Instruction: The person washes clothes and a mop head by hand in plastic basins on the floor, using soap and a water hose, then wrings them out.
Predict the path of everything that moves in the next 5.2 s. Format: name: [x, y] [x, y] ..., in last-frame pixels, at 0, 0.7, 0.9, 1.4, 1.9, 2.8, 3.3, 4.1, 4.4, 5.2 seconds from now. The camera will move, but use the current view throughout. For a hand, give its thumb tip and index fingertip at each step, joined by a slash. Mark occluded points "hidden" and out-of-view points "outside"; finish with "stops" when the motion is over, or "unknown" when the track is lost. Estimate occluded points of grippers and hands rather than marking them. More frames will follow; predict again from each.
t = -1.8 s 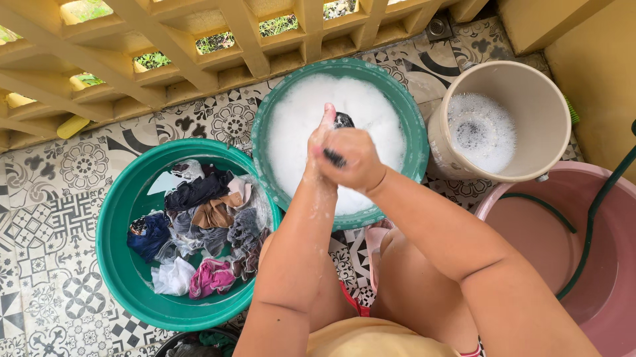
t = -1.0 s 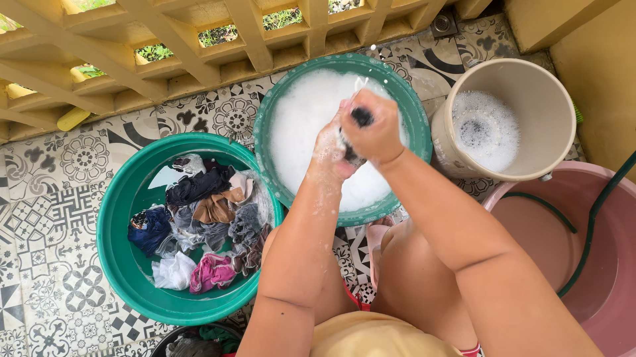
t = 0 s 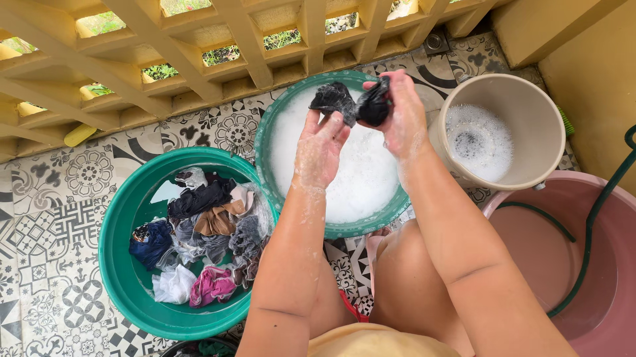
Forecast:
black sock: [350, 104] [335, 106] [335, 117] [351, 145] [333, 120] [346, 124] [297, 163] [330, 157] [351, 161] [350, 164]
small red and white packet: hidden hidden hidden hidden hidden hidden [340, 139] [377, 164] [436, 215] [511, 244]
left hand: [333, 118]/[330, 101] [320, 139]/[291, 110] [304, 127]/[292, 124] [313, 115]/[335, 117] [317, 114]/[321, 104] [347, 124]/[346, 122] [308, 169]/[296, 172] [329, 166]/[316, 166] [344, 163]/[335, 159] [345, 165]/[335, 161]
right hand: [400, 77]/[386, 77] [374, 118]/[385, 93] [387, 99]/[389, 92] [320, 122]/[335, 133] [347, 117]/[349, 114] [360, 104]/[361, 106] [345, 142]/[348, 136] [378, 161]/[378, 157] [449, 213]/[451, 208] [521, 246]/[523, 246]

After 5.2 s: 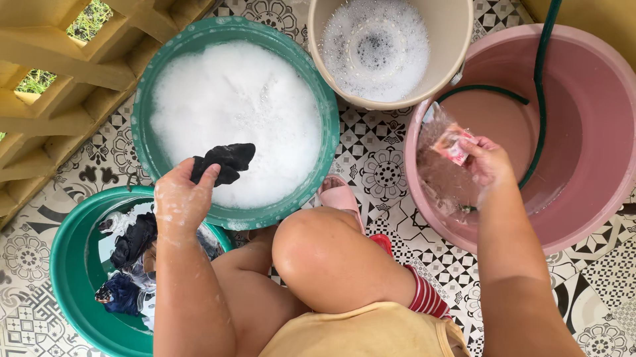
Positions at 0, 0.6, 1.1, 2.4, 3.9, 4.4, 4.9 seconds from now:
black sock: [226, 162] [197, 202] [194, 203] [102, 234] [29, 258] [32, 262] [29, 271]
small red and white packet: [453, 144] [395, 124] [374, 145] [206, 200] hidden hidden hidden
left hand: [217, 168]/[207, 167] [227, 177]/[217, 178] [226, 171]/[217, 172] [205, 190]/[198, 182] [118, 196]/[146, 193] [117, 200]/[149, 199] [127, 204]/[138, 197]
right hand: [463, 142]/[465, 141] [414, 114]/[417, 124] [393, 134]/[391, 120] [190, 190]/[179, 184] unknown

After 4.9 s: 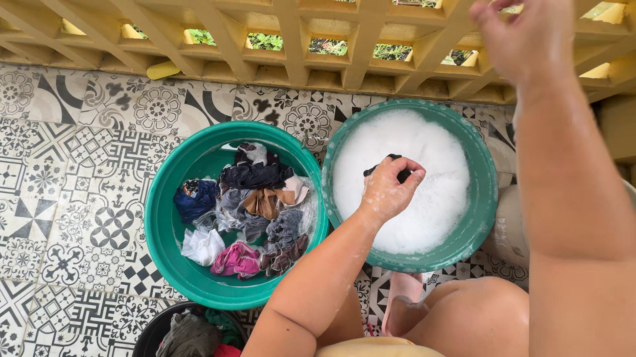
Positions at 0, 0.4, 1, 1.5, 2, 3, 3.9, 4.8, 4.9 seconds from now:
black sock: [394, 167] [427, 162] [411, 187] [416, 190] [447, 173] [178, 319] [191, 323] stops
black sock: hidden hidden hidden hidden hidden hidden [400, 213] [478, 175] [479, 180]
left hand: [423, 173]/[423, 173] [424, 154]/[413, 119] [425, 159]/[435, 163] [443, 157]/[458, 168] [454, 152]/[458, 163] [170, 287]/[167, 295] [427, 196]/[418, 187] [459, 187]/[452, 180] [467, 183]/[458, 174]
right hand: [457, 59]/[473, 12] [426, 182]/[430, 158] [442, 181]/[445, 191] [436, 187]/[439, 193] [470, 161]/[463, 139] [399, 189]/[401, 172] [381, 222]/[388, 214] [506, 159]/[506, 162] [509, 165]/[505, 167]

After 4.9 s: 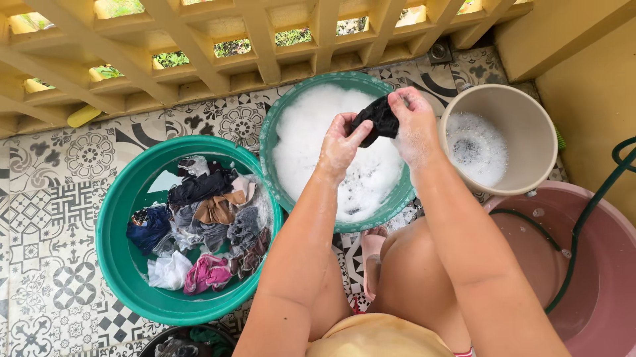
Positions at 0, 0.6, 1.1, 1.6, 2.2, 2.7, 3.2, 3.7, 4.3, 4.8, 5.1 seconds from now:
black sock: [378, 119] [392, 118] [366, 122] [340, 110] [345, 128] [356, 120] [353, 142] [360, 145] [370, 155] [386, 121] [369, 125]
left hand: [370, 125]/[363, 121] [371, 114]/[367, 124] [343, 117]/[346, 109] [318, 107]/[338, 105] [324, 102]/[345, 120] [330, 101]/[341, 109] [348, 115]/[360, 119] [348, 123]/[360, 126] [352, 124]/[366, 132] [370, 145]/[372, 136] [356, 109]/[370, 114]
right hand: [392, 95]/[390, 99] [414, 92]/[409, 95] [381, 125]/[385, 108] [354, 137]/[361, 126] [341, 124]/[350, 126] [368, 109]/[370, 106] [351, 119]/[359, 133] [355, 123]/[366, 136] [354, 108]/[360, 127] [377, 105]/[387, 108] [359, 111]/[368, 124]

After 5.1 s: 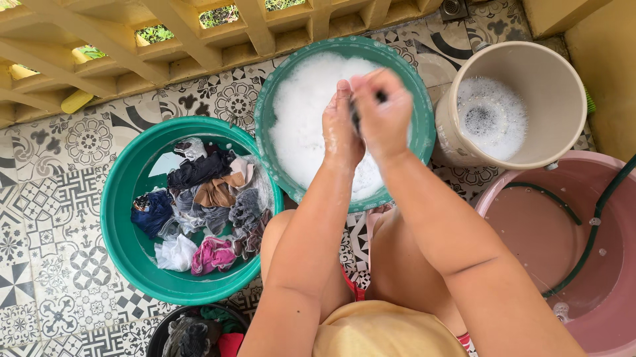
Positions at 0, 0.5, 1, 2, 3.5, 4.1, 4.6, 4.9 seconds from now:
black sock: [363, 109] [354, 108] [288, 187] [190, 304] [155, 349] stops
black sock: hidden hidden hidden hidden [359, 131] [355, 115] [361, 119] [356, 115]
left hand: [352, 87]/[367, 92] [346, 97]/[359, 104] [312, 78]/[341, 82] [401, 124]/[395, 124] [346, 130]/[345, 113] [364, 115]/[359, 112] [365, 116]/[355, 109] [364, 109]/[350, 110]
right hand: [354, 90]/[364, 105] [338, 88]/[354, 105] [350, 68]/[345, 89] [206, 262]/[178, 249] [365, 131]/[364, 125] [374, 102]/[380, 75] [356, 115]/[364, 111] [359, 118]/[373, 110]

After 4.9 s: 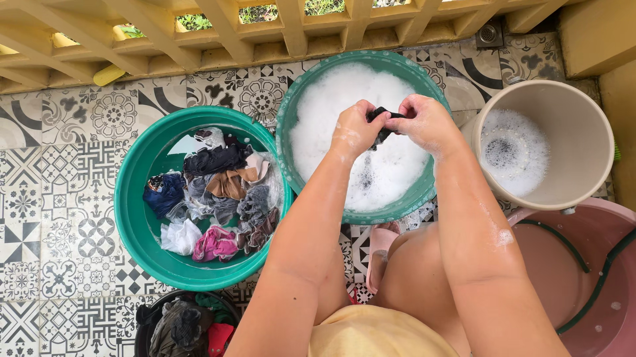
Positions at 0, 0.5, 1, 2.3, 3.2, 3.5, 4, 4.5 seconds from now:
black sock: [382, 123] [371, 113] [366, 115] [372, 139] [385, 111] [379, 121] [382, 133] [407, 116]
left hand: [390, 119]/[376, 118] [366, 109]/[371, 118] [349, 95]/[371, 105] [368, 107]/[385, 112] [367, 98]/[383, 84] [361, 100]/[368, 99] [376, 116]/[381, 108] [399, 121]/[397, 114]
right hand: [385, 126]/[399, 121] [377, 129]/[389, 124] [385, 121]/[393, 100] [367, 109]/[374, 126] [402, 141]/[393, 111] [397, 115]/[400, 111] [378, 105]/[387, 111] [427, 82]/[415, 90]

